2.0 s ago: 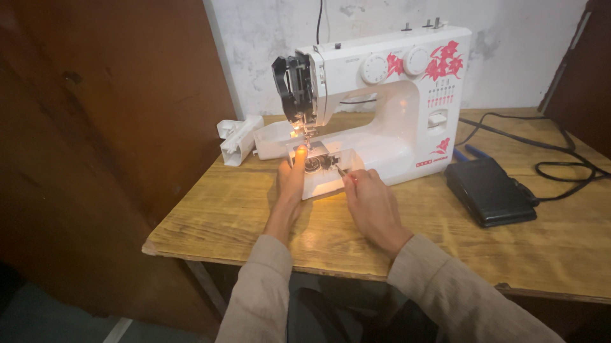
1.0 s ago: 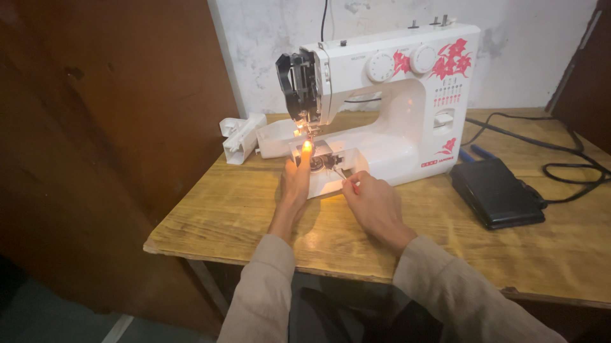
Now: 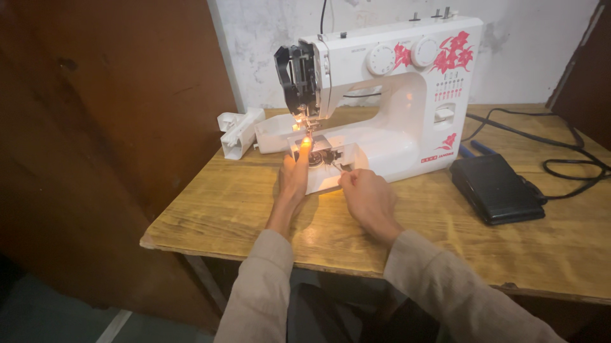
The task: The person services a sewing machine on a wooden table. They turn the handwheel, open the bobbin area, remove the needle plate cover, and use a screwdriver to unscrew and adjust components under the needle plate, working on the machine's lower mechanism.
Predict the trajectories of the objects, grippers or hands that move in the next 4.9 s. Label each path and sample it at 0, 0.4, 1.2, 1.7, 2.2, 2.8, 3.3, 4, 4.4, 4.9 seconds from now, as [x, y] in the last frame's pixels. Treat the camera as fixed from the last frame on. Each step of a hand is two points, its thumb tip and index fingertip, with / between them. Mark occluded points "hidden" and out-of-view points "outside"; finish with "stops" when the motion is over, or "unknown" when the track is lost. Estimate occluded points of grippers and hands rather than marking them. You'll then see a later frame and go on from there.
left hand: [308, 140]/[300, 154] [308, 140]/[302, 154] [309, 141]/[306, 151] [309, 143]/[304, 152] [309, 143]/[307, 153] [311, 143]/[302, 148] [313, 144]/[308, 153] [313, 143]/[313, 149] [315, 141]/[311, 152] [317, 140]/[315, 145]
right hand: [344, 174]/[346, 183] [346, 170]/[342, 182] [343, 168]/[351, 186] [341, 169]/[351, 184] [341, 172]/[352, 183] [345, 181]/[351, 181] [348, 168]/[351, 181] [343, 172]/[351, 183] [346, 182]/[348, 182] [333, 182]/[342, 187]

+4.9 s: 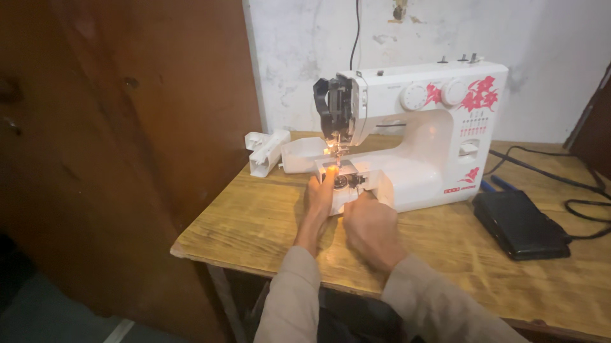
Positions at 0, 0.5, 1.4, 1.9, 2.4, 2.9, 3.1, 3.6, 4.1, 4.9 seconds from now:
right hand: [350, 205]/[358, 211] [365, 202]/[370, 207] [366, 200]/[373, 192] [369, 192]/[377, 191] [368, 200]/[376, 193] [369, 198]/[379, 193] [366, 204]/[372, 198] [369, 196]/[380, 196] [365, 201]/[372, 195] [370, 195]/[379, 194]

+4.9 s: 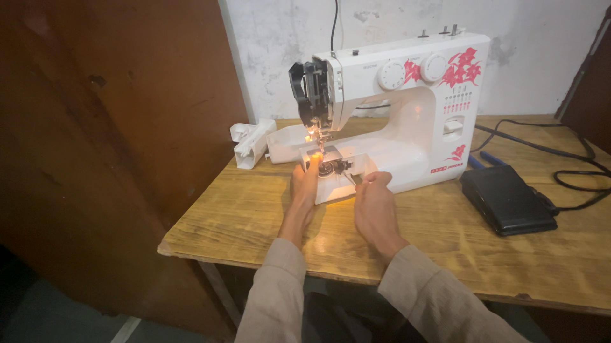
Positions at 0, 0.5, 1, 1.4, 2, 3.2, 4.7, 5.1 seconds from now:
right hand: [361, 180]/[371, 177] [355, 184]/[367, 176] [352, 186]/[363, 180] [349, 187]/[360, 183] [350, 188]/[361, 182] stops

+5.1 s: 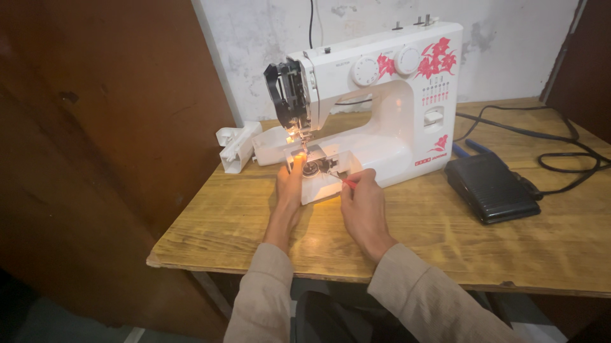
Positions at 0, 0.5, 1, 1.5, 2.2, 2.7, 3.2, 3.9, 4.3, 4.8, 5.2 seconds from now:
small red-handled screwdriver: [345, 181] [345, 182] [342, 183] [342, 185] [345, 185] [345, 185] [358, 177] [348, 180] [342, 170] [337, 169] [335, 171]
left hand: [301, 156]/[305, 161] [300, 154]/[307, 159] [300, 155]/[307, 160] [299, 155]/[305, 159] [299, 155]/[305, 160] [297, 157]/[278, 161] [330, 184]/[334, 181] [326, 182]/[325, 181] [328, 173]/[324, 169] stops
right hand: [346, 184]/[354, 180] [349, 185]/[358, 184] [345, 185]/[355, 199] [345, 184]/[352, 203] [344, 187]/[353, 199] [351, 186]/[354, 187] [358, 181]/[365, 185] [343, 181]/[352, 189] [334, 173]/[340, 176] stops

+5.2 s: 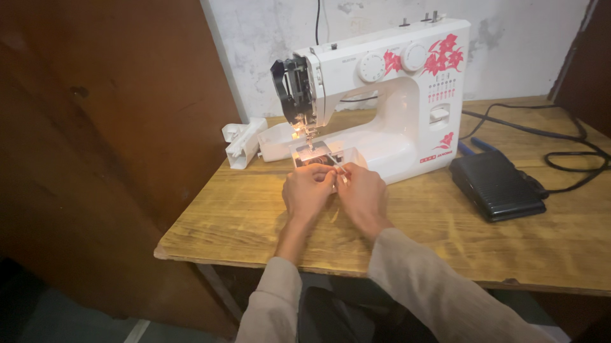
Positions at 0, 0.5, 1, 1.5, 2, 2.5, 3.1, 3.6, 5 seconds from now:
left hand: [332, 171]/[331, 169] [332, 168]/[330, 165] [297, 168]/[290, 167] [305, 174]/[301, 168] stops

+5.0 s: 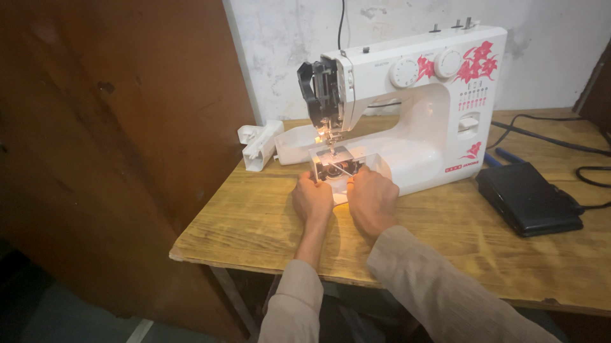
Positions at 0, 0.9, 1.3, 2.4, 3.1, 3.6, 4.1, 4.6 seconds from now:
small red-handled screwdriver: [350, 175] [377, 177] [370, 184] [365, 187] [362, 192] stops
left hand: [318, 183]/[313, 172] [355, 191]/[350, 191] [343, 189]/[343, 188] [339, 172]/[342, 170] [336, 174]/[341, 173] [340, 178]/[342, 179] [343, 182]/[345, 182] [341, 178]/[338, 177]
right hand: [349, 173]/[359, 177] [381, 188]/[382, 180] [373, 190]/[380, 185] [373, 192]/[369, 187] [371, 194]/[364, 189] [364, 191]/[367, 188] [360, 201]/[365, 192] [360, 197]/[365, 191]

